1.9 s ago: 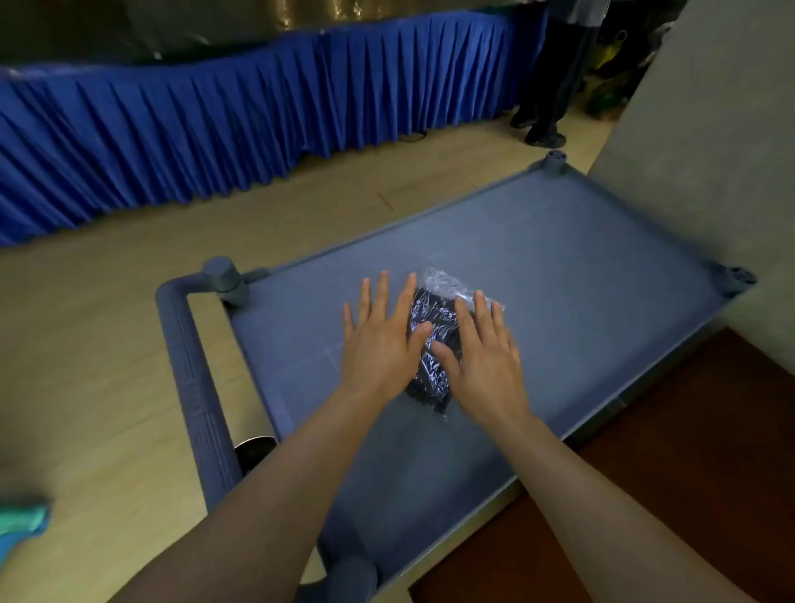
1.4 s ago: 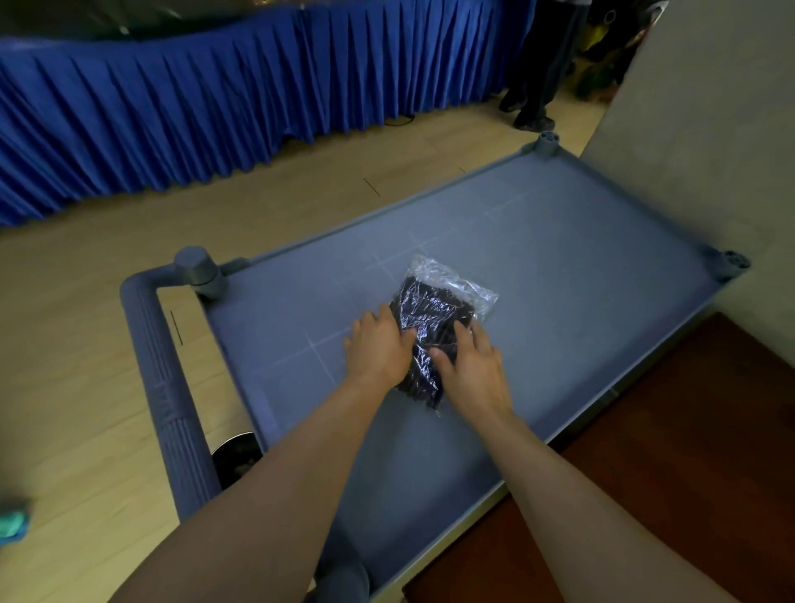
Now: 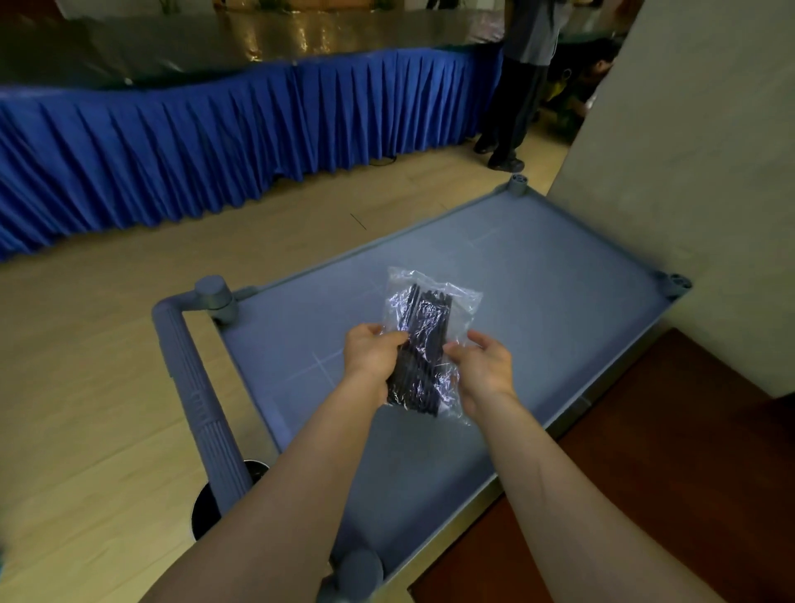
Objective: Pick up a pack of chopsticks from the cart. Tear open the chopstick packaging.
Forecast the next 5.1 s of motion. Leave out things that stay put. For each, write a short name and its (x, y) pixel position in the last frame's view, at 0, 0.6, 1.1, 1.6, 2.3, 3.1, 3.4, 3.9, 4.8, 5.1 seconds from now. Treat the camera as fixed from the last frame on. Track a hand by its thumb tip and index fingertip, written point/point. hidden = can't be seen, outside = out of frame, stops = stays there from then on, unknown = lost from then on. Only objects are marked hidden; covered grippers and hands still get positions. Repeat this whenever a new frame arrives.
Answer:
clear plastic chopstick bag: (425, 344) (481, 321) (716, 289) outside hidden hidden hidden hidden hidden hidden
left hand: (408, 337)/(388, 333) (446, 311)/(454, 307) (652, 250)/(653, 260) unknown
right hand: (445, 351)/(463, 334) (516, 331)/(540, 306) (784, 309)/outside unknown

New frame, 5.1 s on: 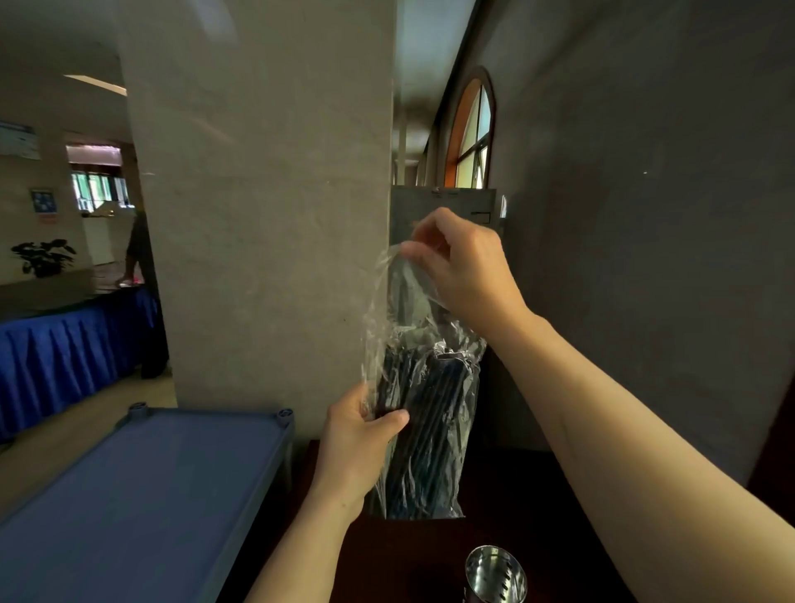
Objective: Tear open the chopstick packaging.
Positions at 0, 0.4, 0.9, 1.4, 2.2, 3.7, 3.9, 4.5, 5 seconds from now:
clear plastic chopstick bag: (422, 392) (395, 387) (394, 394) (398, 406) (412, 457) (415, 434) (411, 436) (392, 428) (390, 450)
left hand: (405, 412)/(397, 376) (381, 404)/(383, 379) (381, 427)/(385, 402) (387, 428)/(389, 411) (399, 463)/(409, 445) (431, 465)/(410, 404) (426, 472)/(407, 414) (405, 464)/(391, 419) (408, 471)/(402, 436)
right hand: (402, 243)/(419, 242) (405, 351)/(419, 259) (444, 276)/(445, 291) (426, 304)/(408, 302) (390, 438)/(401, 400) (411, 399)/(415, 370) (424, 398)/(424, 378) (436, 382)/(428, 381) (423, 404)/(420, 395)

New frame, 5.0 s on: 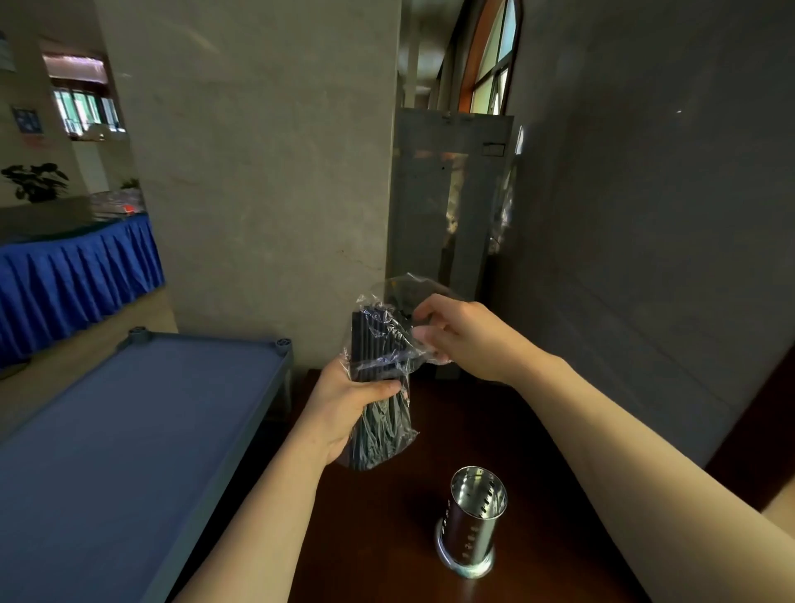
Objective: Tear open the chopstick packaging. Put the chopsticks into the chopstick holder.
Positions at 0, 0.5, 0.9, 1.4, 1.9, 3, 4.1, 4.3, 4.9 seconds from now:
clear plastic chopstick bag: (381, 372) (397, 396) (396, 406) (399, 420) (407, 403) (384, 388) (395, 387) (392, 388) (373, 391)
bunch of black chopsticks: hidden hidden (408, 401) (420, 386) (430, 363) (490, 303) (509, 412) (505, 430) (487, 484)
bunch of black chopsticks: hidden hidden (373, 401) (377, 417) (388, 401) (368, 409) (375, 413) (372, 415) (359, 419)
left hand: (399, 392)/(394, 360) (417, 414)/(415, 389) (407, 417)/(413, 390) (413, 436)/(415, 407) (423, 422)/(424, 393) (395, 415)/(390, 401) (406, 416)/(398, 403) (402, 415)/(395, 404) (388, 418)/(382, 404)
right hand: (417, 328)/(414, 319) (378, 363)/(396, 347) (388, 351)/(395, 345) (426, 331)/(433, 336) (415, 335)/(425, 327) (490, 251)/(496, 255) (493, 369)/(496, 375) (486, 393)/(490, 397) (467, 454)/(476, 460)

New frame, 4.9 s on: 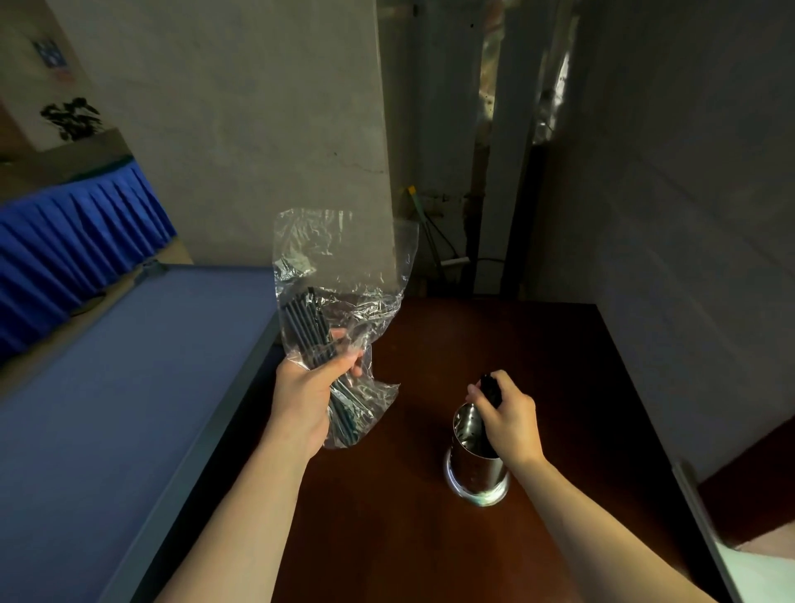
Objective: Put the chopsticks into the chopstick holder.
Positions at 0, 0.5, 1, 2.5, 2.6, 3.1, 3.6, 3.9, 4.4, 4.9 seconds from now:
clear plastic chopstick bag: (338, 323) (341, 323) (364, 321) (387, 297) (377, 295) (369, 290) (362, 296) (344, 298) (340, 305) (373, 326)
bunch of black chopsticks: (320, 358) (322, 357) (343, 355) (364, 326) (358, 323) (348, 309) (354, 308) (352, 314) (346, 307) (382, 235)
left hand: (358, 355)/(350, 339) (361, 354)/(351, 337) (381, 353)/(372, 336) (401, 333)/(391, 304) (396, 331)/(387, 300) (386, 313)/(380, 287) (391, 310)/(381, 277) (385, 321)/(379, 288) (382, 336)/(370, 297) (380, 361)/(366, 324)
right hand: (469, 388)/(479, 395) (468, 411)/(473, 391) (462, 407)/(478, 383) (399, 242)/(394, 229) (376, 252)/(383, 234) (332, 263)/(360, 219) (312, 280)/(344, 220) (320, 270)/(327, 240) (344, 225)/(334, 219) (399, 127)/(384, 122)

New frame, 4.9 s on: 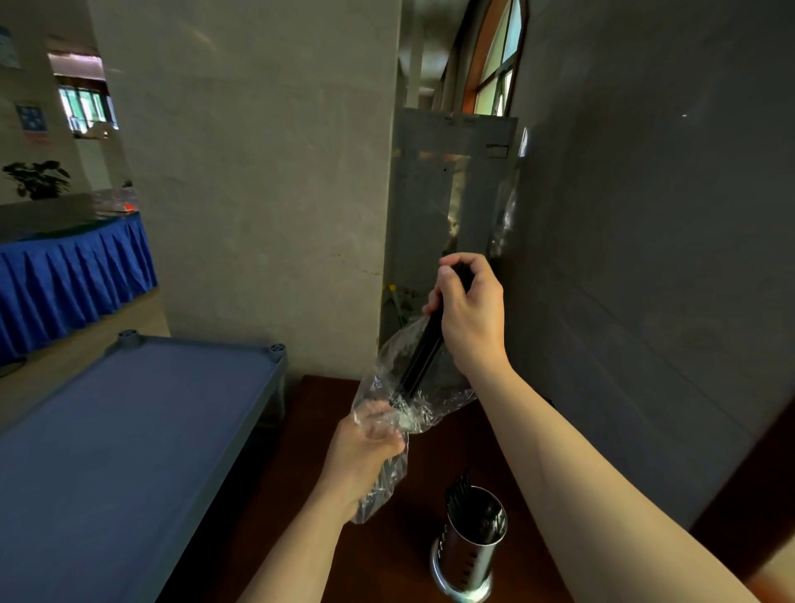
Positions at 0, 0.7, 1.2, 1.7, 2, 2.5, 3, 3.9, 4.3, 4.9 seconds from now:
clear plastic chopstick bag: (397, 410) (371, 382) (379, 402) (390, 412) (398, 415) (410, 421) (406, 423) (411, 427) (409, 425) (375, 434)
bunch of black chopsticks: (430, 339) (489, 365) (493, 461) (487, 497) (488, 505) (492, 514) (483, 517) hidden hidden hidden
left hand: (402, 442)/(393, 408) (387, 405)/(371, 377) (393, 425)/(377, 398) (406, 435)/(386, 409) (415, 439)/(395, 414) (427, 448)/(409, 421) (422, 449)/(406, 422) (429, 455)/(409, 425) (426, 453)/(410, 425) (395, 460)/(373, 431)
right hand: (448, 269)/(441, 266) (505, 299)/(498, 297) (493, 401)/(488, 396) (485, 443)/(481, 437) (483, 456)/(480, 451) (488, 471)/(487, 467) (481, 482)/(485, 459) (473, 507)/(485, 476) (479, 499)/(488, 470) (450, 497)/(479, 450)

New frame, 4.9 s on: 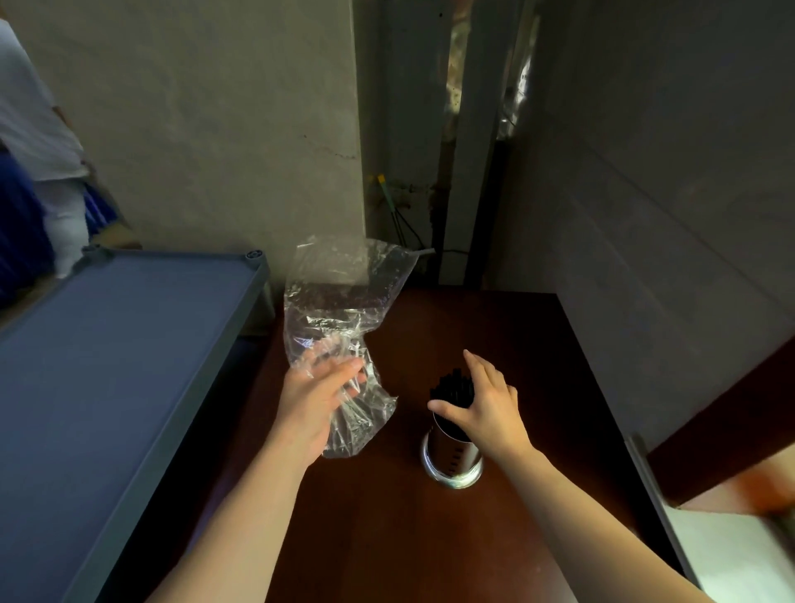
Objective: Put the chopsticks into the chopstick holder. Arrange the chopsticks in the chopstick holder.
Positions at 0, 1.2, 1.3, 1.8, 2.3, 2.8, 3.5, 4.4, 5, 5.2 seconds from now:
clear plastic chopstick bag: (339, 339) (308, 393) (307, 407) (306, 446) (300, 444) stops
few black chopsticks: hidden hidden hidden hidden hidden hidden (453, 403) (474, 373) (452, 331) (453, 330)
left hand: (363, 366)/(343, 335) (309, 408)/(297, 395) (307, 421)/(287, 404) (300, 426)/(254, 404) (416, 400)/(409, 382) (442, 403)/(436, 383) (440, 404)/(441, 388) (490, 374)/(489, 379) (433, 314)/(438, 318) (432, 317)/(437, 320)
right hand: (431, 398)/(468, 349) (432, 398)/(437, 367) (431, 399)/(436, 368) (434, 407)/(438, 368) (484, 392)/(499, 369) (465, 423)/(472, 391) (453, 404)/(454, 397) (471, 346)/(472, 345) (528, 394)/(522, 369) (487, 382)/(490, 366)

